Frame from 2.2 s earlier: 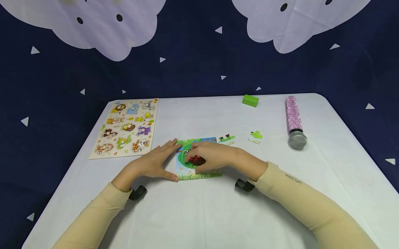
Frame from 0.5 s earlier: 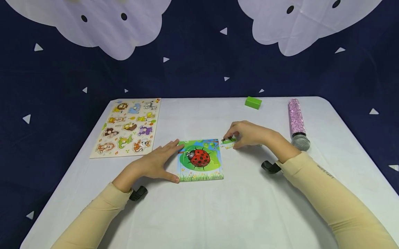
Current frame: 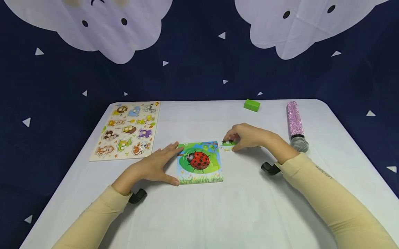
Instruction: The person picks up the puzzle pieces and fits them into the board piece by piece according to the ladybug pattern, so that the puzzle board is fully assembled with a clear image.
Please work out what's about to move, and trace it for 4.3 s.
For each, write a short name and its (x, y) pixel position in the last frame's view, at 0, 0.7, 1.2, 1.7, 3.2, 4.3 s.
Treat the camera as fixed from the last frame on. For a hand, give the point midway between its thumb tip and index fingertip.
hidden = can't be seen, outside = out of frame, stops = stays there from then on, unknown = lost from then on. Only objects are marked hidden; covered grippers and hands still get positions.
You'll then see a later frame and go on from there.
green and white puzzle piece with ladybug legs: (229, 145) (230, 145) (230, 146) (227, 149) (204, 171) (200, 172)
right hand: (229, 147) (230, 148) (230, 147) (227, 151) (205, 174) (200, 176)

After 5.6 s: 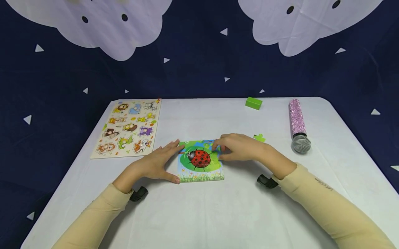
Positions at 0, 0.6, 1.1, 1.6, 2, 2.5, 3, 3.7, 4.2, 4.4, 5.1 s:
light green and white puzzle piece: (259, 138) (259, 138) (259, 138) (259, 138) (258, 139) (258, 140) (257, 141) (251, 144) (243, 148) (241, 150) (236, 155)
right hand: (217, 156) (238, 141) (249, 137) (255, 140) (257, 141) (258, 143) (257, 145) (252, 147) (245, 150) (243, 152) (239, 156)

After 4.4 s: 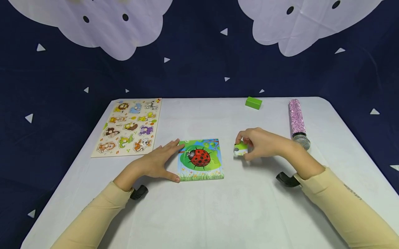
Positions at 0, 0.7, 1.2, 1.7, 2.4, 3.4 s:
light green and white puzzle piece: (241, 149) (236, 154) (233, 157) (230, 159) (223, 163) (215, 167)
right hand: (243, 151) (238, 155) (235, 158) (232, 161) (226, 166) (215, 173)

